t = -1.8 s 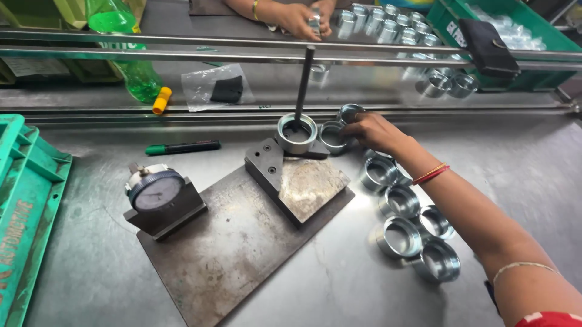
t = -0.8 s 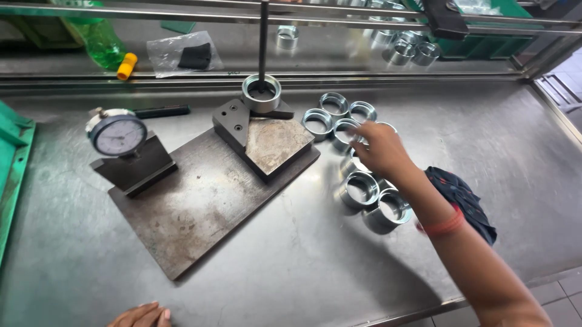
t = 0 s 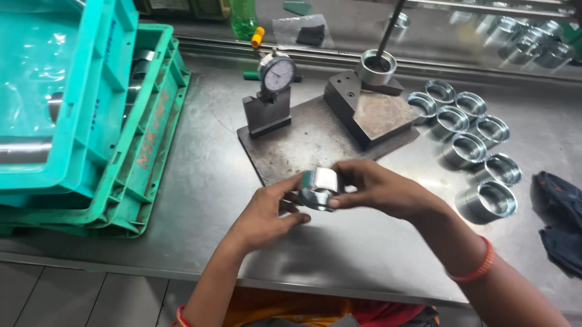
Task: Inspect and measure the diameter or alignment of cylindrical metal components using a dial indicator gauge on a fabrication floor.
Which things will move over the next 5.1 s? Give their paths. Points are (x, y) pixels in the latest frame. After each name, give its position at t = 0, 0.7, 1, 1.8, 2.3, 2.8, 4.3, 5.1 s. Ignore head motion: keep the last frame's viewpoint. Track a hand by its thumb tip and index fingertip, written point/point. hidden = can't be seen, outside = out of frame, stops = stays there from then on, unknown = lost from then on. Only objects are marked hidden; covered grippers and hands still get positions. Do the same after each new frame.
shiny steel ring: (319, 188) (260, 121) (261, 121) (270, 115) (274, 115) (276, 115) (204, 177) (193, 176)
shiny steel ring: (490, 201) (490, 201) (490, 201) (490, 201) (490, 201) (490, 201) (428, 201) (256, 126)
left hand: (307, 217)/(307, 171) (246, 137)/(241, 118) (248, 135)/(240, 112) (261, 126)/(243, 101) (265, 121)/(250, 106) (269, 117)/(253, 109) (195, 163)/(182, 152) (245, 138)/(235, 116)
right hand: (333, 201)/(320, 185) (271, 124)/(275, 120) (273, 125)/(276, 122) (284, 115)/(282, 112) (289, 116)/(285, 113) (289, 115)/(289, 109) (433, 211)/(435, 204) (269, 128)/(264, 118)

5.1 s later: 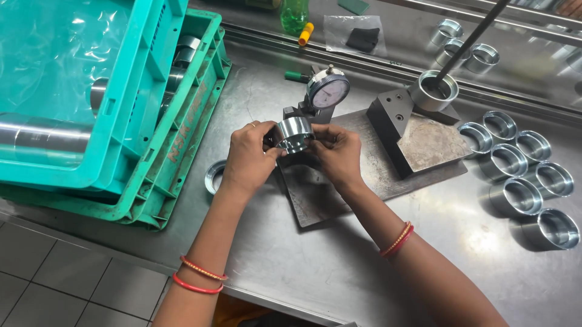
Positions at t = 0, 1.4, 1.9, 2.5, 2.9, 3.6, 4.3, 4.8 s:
shiny steel ring: (217, 178) (217, 178) (217, 178) (223, 178) (227, 179) (228, 159) (220, 152) (220, 152)
shiny steel ring: (294, 134) (321, 125) (323, 125) (316, 183) (247, 226) (240, 210) (216, 190) (216, 190)
shiny steel ring: (517, 197) (517, 197) (517, 197) (517, 197) (517, 197) (510, 213) (319, 170) (292, 136)
left hand: (285, 152)/(278, 127) (323, 134)/(293, 91) (326, 133)/(294, 89) (256, 156)/(239, 137) (242, 222)/(236, 184) (243, 178)/(244, 153) (302, 195)/(308, 160) (281, 150)/(275, 133)
right hand: (310, 142)/(306, 130) (326, 137)/(325, 133) (330, 137)/(330, 132) (327, 175)/(328, 166) (261, 217)/(265, 208) (479, 229)/(501, 216) (329, 189)/(321, 168) (310, 141)/(306, 129)

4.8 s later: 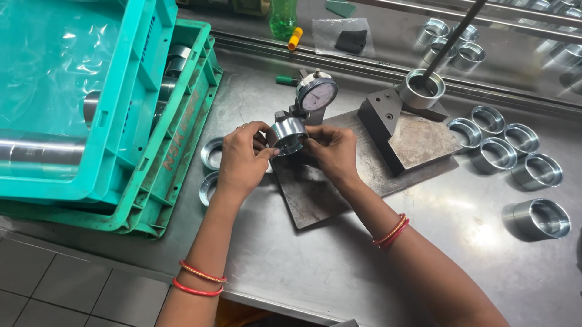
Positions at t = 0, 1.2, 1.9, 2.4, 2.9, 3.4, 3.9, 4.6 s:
shiny steel ring: (211, 190) (211, 190) (211, 190) (211, 190) (230, 197) (227, 191) (210, 176) (210, 176)
shiny steel ring: (287, 135) (309, 127) (309, 126) (306, 176) (240, 234) (233, 226) (233, 212) (233, 212)
shiny steel ring: (496, 155) (496, 155) (496, 155) (496, 155) (496, 155) (496, 157) (443, 224) (280, 138)
left hand: (277, 150)/(270, 133) (308, 134)/(279, 97) (311, 131)/(279, 96) (273, 155)/(240, 130) (237, 229)/(243, 167) (233, 215)/(245, 162) (274, 190)/(274, 154) (274, 155)/(267, 125)
right hand: (306, 139)/(301, 128) (319, 137)/(317, 132) (321, 137)/(319, 131) (321, 163)/(321, 156) (258, 225)/(269, 220) (485, 174)/(498, 161) (445, 238)/(445, 229) (297, 141)/(295, 131)

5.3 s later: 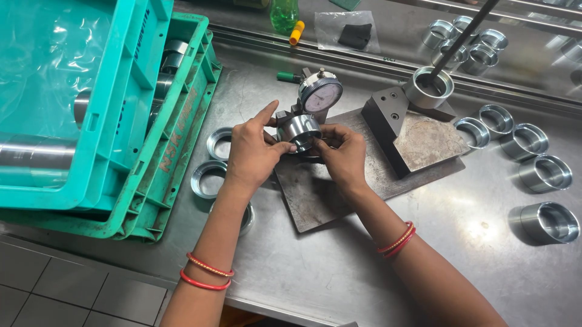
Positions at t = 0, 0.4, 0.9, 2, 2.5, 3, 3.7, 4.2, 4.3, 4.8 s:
shiny steel ring: (236, 215) (236, 215) (236, 215) (236, 215) (236, 223) (226, 216) (218, 203) stops
shiny steel ring: (300, 133) (306, 130) (311, 130) (317, 150) (260, 266) (231, 261) (233, 252) stops
shiny steel ring: (471, 134) (471, 134) (471, 134) (471, 134) (471, 134) (471, 134) (485, 226) (323, 186) (304, 167) (288, 139)
left hand: (293, 149)/(277, 101) (303, 146)/(280, 99) (310, 141)/(279, 98) (307, 162)/(263, 124) (266, 249)/(255, 179) (237, 250)/(258, 180) (254, 233)/(259, 173) (307, 201)/(316, 169) (291, 183)/(297, 158) (272, 157)/(270, 119)
right hand: (314, 140)/(313, 131) (318, 137)/(318, 129) (320, 137)/(319, 130) (330, 148)/(331, 143) (269, 250)/(277, 243) (477, 158)/(479, 155) (474, 235)/(479, 232) (335, 209)/(327, 187) (320, 181)/(313, 156) (309, 146)/(305, 131)

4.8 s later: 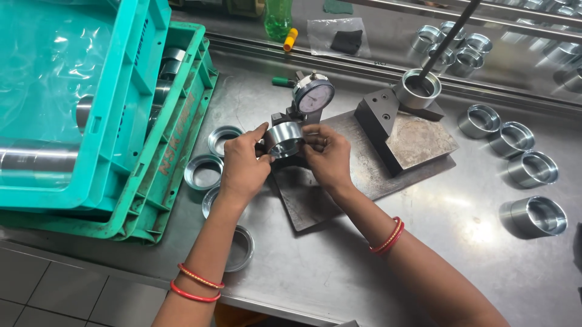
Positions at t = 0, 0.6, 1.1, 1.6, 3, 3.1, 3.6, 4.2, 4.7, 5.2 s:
shiny steel ring: (205, 173) (205, 173) (205, 173) (205, 173) (205, 173) (205, 173) (205, 173) (199, 159) (211, 133) (214, 132)
shiny steel ring: (216, 203) (216, 203) (216, 203) (216, 203) (216, 203) (216, 203) (216, 203) (227, 187) (227, 163) (224, 163)
shiny steel ring: (234, 248) (234, 248) (234, 248) (234, 248) (234, 248) (234, 248) (234, 248) (225, 234) (217, 209) (219, 205)
shiny steel ring: (284, 139) (294, 133) (297, 131) (301, 130) (305, 129) (305, 129) (311, 139) (271, 268) (236, 247) (232, 243)
left hand: (269, 156)/(267, 120) (282, 149)/(274, 116) (287, 146)/(270, 119) (291, 142)/(272, 120) (297, 140)/(277, 128) (298, 140)/(277, 128) (275, 170)/(242, 140) (248, 190)/(229, 156) (251, 173)/(239, 136) (254, 171)/(243, 137)
right hand: (304, 146)/(300, 132) (308, 139)/(307, 135) (309, 140)/(309, 135) (311, 139)/(312, 137) (322, 134)/(324, 129) (322, 134)/(325, 127) (324, 132)/(324, 125) (277, 254)/(281, 248) (267, 235)/(273, 230) (481, 154)/(514, 129)

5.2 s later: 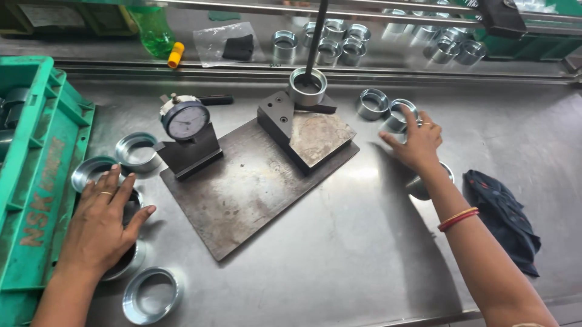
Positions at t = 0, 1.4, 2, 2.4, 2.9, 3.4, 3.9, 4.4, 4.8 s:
shiny steel ring: (123, 205) (109, 203) stops
shiny steel ring: (118, 257) (95, 254) stops
shiny steel ring: (372, 104) (360, 201) (254, 249) (171, 186) (158, 166) (173, 157) (180, 153) stops
shiny steel ring: (401, 115) (388, 181) (371, 191) stops
shiny steel ring: (421, 136) (422, 191) (404, 199) stops
left hand: (153, 207)/(132, 172) (166, 219)/(148, 199) (236, 265)/(245, 223) (159, 208)/(155, 187) (153, 188)/(140, 162) (172, 172)/(125, 123) (181, 163)/(128, 116) (184, 158)/(128, 111) (187, 158)/(127, 111)
right hand: (380, 134)/(400, 106) (370, 234)/(372, 204) (277, 247)/(271, 242) (200, 181)/(191, 161) (190, 164)/(188, 159) (201, 157)/(201, 156) (205, 158)/(206, 153) stops

